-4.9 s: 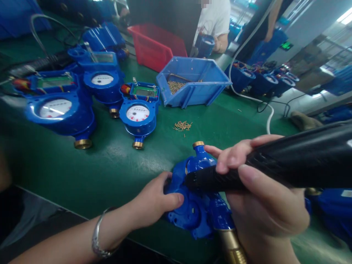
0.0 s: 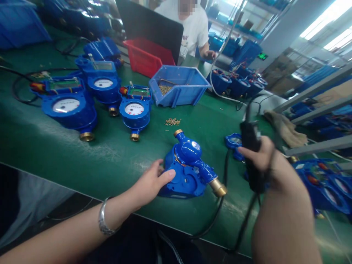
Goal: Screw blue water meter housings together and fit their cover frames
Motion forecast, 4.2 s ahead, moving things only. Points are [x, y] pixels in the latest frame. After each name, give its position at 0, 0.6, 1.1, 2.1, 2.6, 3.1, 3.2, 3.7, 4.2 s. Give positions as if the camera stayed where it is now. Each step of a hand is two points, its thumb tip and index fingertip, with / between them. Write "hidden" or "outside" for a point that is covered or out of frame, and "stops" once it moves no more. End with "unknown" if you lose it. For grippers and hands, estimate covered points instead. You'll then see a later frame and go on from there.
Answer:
blue water meter: [185, 170] [188, 162] [178, 176] [201, 176] [205, 184] [199, 178] [196, 172] [179, 180] [172, 176]
left hand: [174, 168]/[166, 160] [231, 207]/[217, 183] [205, 179]/[206, 164] [234, 170]/[221, 167] [235, 176]/[223, 170] [216, 153]/[211, 154] [197, 134]/[199, 139] [173, 144]/[174, 148] [156, 181]/[163, 174]

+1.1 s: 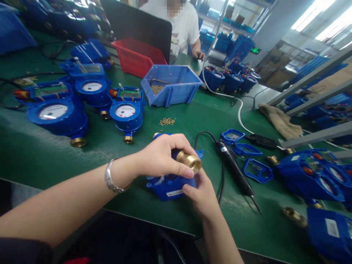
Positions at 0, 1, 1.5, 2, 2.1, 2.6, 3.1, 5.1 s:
blue water meter: [172, 176] [196, 174] [201, 181] [194, 177] [190, 171] [174, 179] [166, 176] [169, 174]
left hand: [196, 177]/[197, 162] [226, 166]/[214, 164] [228, 172]/[217, 166] [207, 150]/[203, 151] [188, 132]/[190, 137] [167, 143]/[168, 148] [151, 182]/[158, 175] [161, 194]/[163, 169]

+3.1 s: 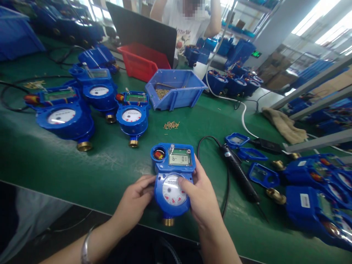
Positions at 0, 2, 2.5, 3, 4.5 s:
blue water meter: [173, 182] [175, 181] [175, 181] [176, 177] [188, 180]
left hand: [157, 188]/[164, 181] [167, 201]/[169, 175] [177, 194]/[174, 178] [173, 206]/[173, 175] [175, 151]/[179, 158]

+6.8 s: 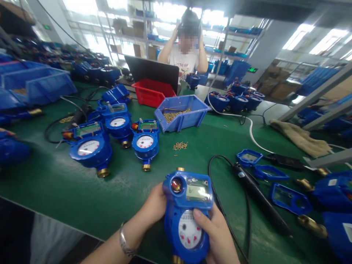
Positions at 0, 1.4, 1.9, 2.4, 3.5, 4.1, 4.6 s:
blue water meter: [187, 214] hidden hidden [172, 159] stops
blue water meter: [338, 238] outside outside outside [214, 230] [217, 227] [217, 227]
blue cover frame with window: [290, 199] [290, 199] [290, 199] [290, 199] [290, 199] [290, 199] [284, 192]
right hand: [194, 206]/[195, 188] outside outside outside [289, 210]/[288, 195] [280, 204]/[283, 204] [284, 204]/[276, 194]

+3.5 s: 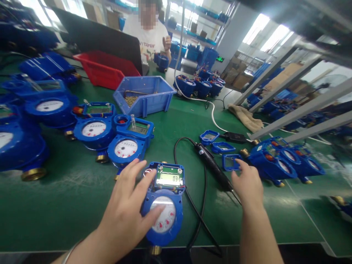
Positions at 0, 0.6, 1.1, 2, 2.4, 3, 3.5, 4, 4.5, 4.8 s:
blue cover frame with window: [232, 162] [232, 162] [232, 159] [226, 215] [212, 227] [214, 236] [212, 249] [209, 245] [187, 241] [228, 204]
left hand: [159, 197]/[155, 171] [182, 208]/[177, 175] [183, 202]/[176, 175] [219, 194]/[221, 185] [216, 197]/[221, 195] [215, 213]/[204, 188] [213, 255]/[234, 238] outside/[206, 247] [181, 218]/[179, 200] [170, 200]/[169, 170]
right hand: [231, 171]/[233, 161] [229, 168]/[231, 168] [231, 168]/[227, 161] [239, 208]/[233, 221] [226, 209]/[212, 197] [224, 227]/[219, 194] [222, 248]/[217, 213] unknown

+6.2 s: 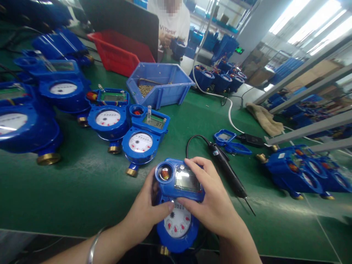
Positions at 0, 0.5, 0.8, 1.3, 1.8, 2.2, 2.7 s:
blue water meter: [178, 209] [181, 208] [178, 208] [178, 207] [181, 207] [184, 209] [208, 216]
blue cover frame with window: [180, 180] [183, 180] [181, 180] [180, 180] [182, 179] [184, 179] [200, 238]
left hand: [175, 199]/[162, 167] [182, 199]/[163, 163] [178, 198]/[160, 164] [177, 181]/[167, 163] [179, 183]/[168, 164] [185, 185]/[171, 164] [182, 223]/[186, 169]
right hand: [181, 194]/[183, 161] [183, 194]/[187, 162] [181, 195]/[184, 163] [181, 197]/[183, 164] [192, 161]/[182, 168] [195, 162]/[186, 171] [214, 233]/[215, 184]

